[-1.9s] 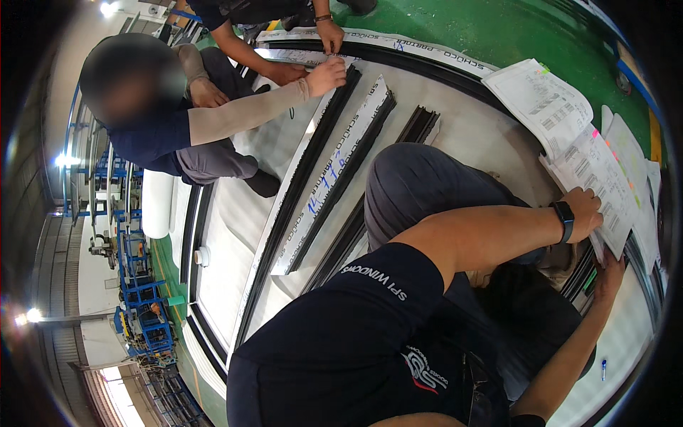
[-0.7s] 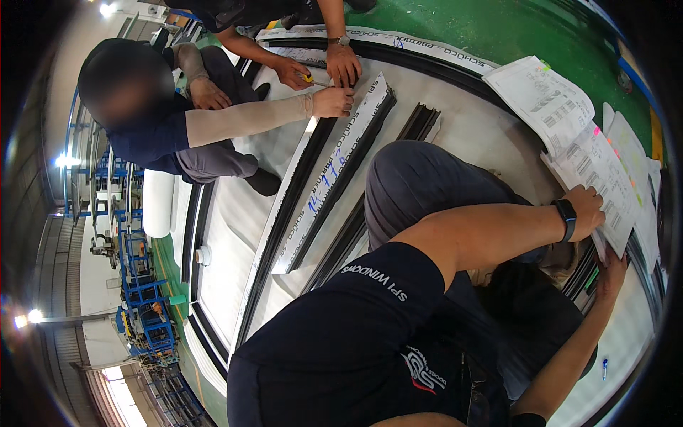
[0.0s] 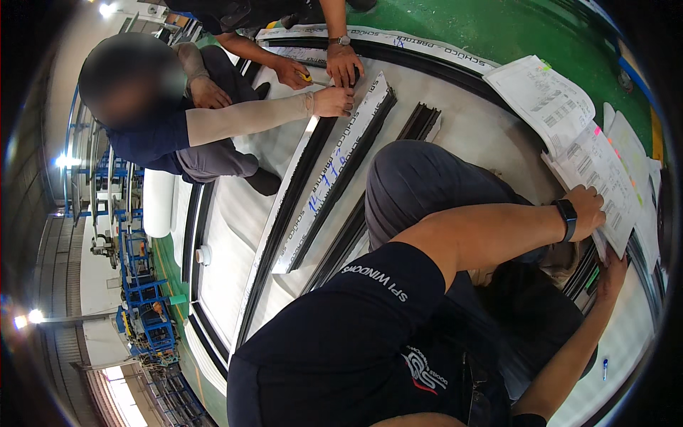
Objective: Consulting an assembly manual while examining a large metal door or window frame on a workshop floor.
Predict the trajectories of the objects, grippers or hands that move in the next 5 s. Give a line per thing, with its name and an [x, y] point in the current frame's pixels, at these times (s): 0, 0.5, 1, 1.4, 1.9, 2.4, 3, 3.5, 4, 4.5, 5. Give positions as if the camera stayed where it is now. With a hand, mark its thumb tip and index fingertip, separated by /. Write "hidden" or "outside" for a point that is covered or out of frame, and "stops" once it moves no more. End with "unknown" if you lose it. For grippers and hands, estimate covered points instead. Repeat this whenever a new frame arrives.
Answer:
left hand: [592, 223]/[594, 220] [591, 224]/[593, 220] [592, 223]/[593, 220] [592, 222]/[593, 220] [590, 223]/[590, 219] [596, 210]/[593, 206] [594, 202]/[591, 198] [593, 210]/[592, 205] [597, 224]/[602, 214] [547, 71]/[540, 58] [500, 72]/[494, 59]
right hand: [611, 244]/[613, 237] [611, 244]/[614, 237] [612, 244]/[613, 237] [611, 243]/[613, 235] [608, 242]/[609, 233] [607, 242]/[607, 227] [606, 243]/[607, 227] [606, 237]/[604, 228] [624, 245]/[613, 228] [598, 250]/[605, 225] [595, 249]/[606, 223]

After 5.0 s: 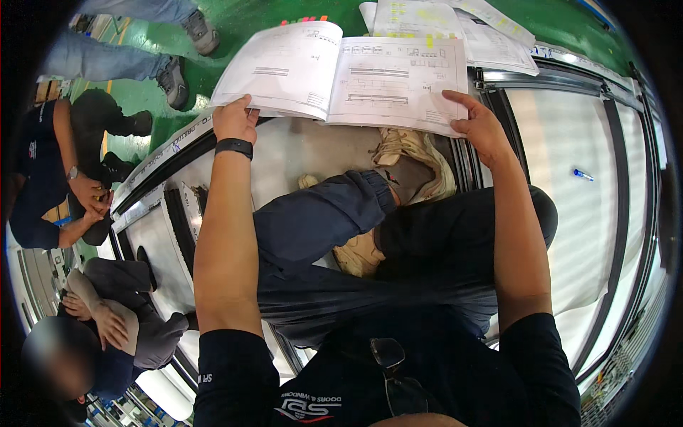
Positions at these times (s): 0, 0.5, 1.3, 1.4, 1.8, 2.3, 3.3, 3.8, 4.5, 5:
open assembly manual with colored tabs: [335, 79] [342, 80] [341, 77] [353, 79] [354, 76] [353, 76] [356, 78] [352, 83] stops
left hand: [246, 95]/[236, 89] [233, 91]/[229, 87] [249, 117]/[236, 99] [254, 116]/[242, 98] [413, 139]/[408, 92] [384, 113]/[363, 86] [381, 97]/[371, 75] [344, 97]/[349, 77] [343, 111]/[345, 74] [367, 118]/[371, 83]
right hand: [453, 126]/[442, 96] [462, 122]/[449, 88] [468, 116]/[458, 81] [473, 113]/[465, 81] [483, 69]/[446, 66] [462, 97]/[463, 90] [466, 106]/[462, 88] [462, 109]/[458, 98] [447, 116]/[445, 101] [449, 112]/[448, 101]

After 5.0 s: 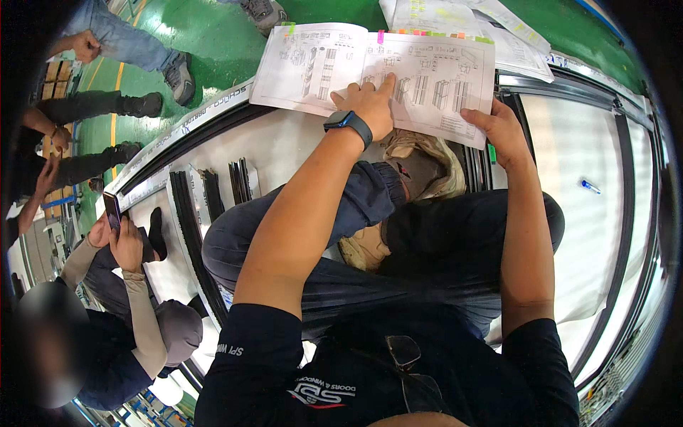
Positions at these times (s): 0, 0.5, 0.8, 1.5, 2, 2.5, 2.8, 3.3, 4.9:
left hand: [382, 111]/[388, 77] [378, 113]/[376, 85] [373, 118]/[379, 86] [371, 118]/[380, 82] [373, 120]/[380, 82] [377, 120]/[382, 82] [378, 119]/[382, 83] [386, 121]/[387, 80] [389, 124]/[386, 82]

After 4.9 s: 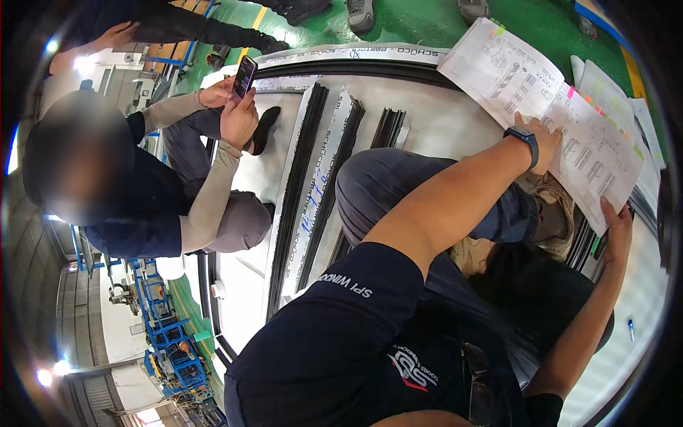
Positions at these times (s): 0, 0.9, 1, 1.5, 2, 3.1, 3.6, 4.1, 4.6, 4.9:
left hand: [540, 167]/[553, 131] [540, 167]/[554, 131] [540, 167]/[554, 129] [542, 171]/[555, 131] [532, 156]/[551, 128] [532, 155]/[550, 127] [536, 165]/[554, 137] [554, 226]/[584, 194] stops

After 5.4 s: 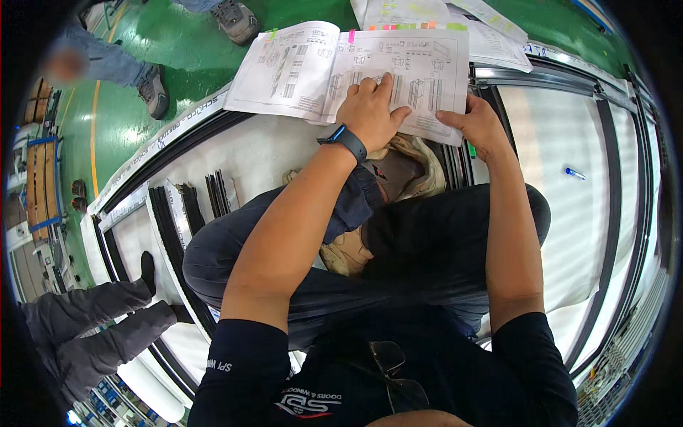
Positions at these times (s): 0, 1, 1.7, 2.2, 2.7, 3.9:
left hand: [406, 111]/[387, 77] [398, 108]/[360, 53] [416, 156]/[401, 77] [400, 129]/[406, 84] [400, 135]/[409, 96] [409, 124]/[412, 96]
right hand: [438, 115]/[441, 102] [440, 116]/[443, 104] [421, 110]/[431, 94] [438, 87]/[427, 95] [453, 17]/[459, 23] unknown

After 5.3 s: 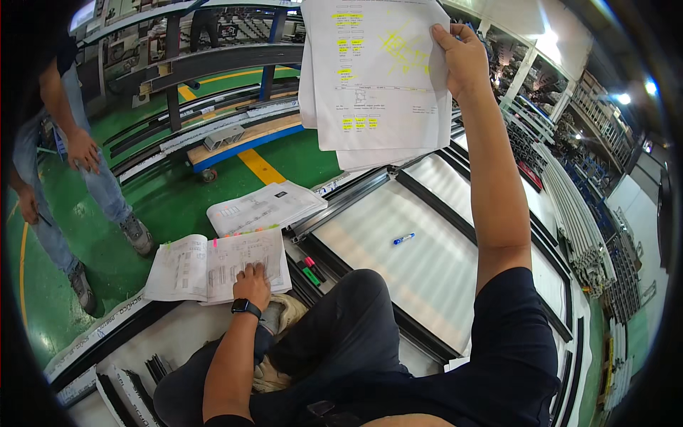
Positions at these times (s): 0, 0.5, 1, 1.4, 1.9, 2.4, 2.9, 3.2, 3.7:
right hand: [433, 26]/[437, 29] [442, 24]/[449, 26] [446, 24]/[449, 25] stops

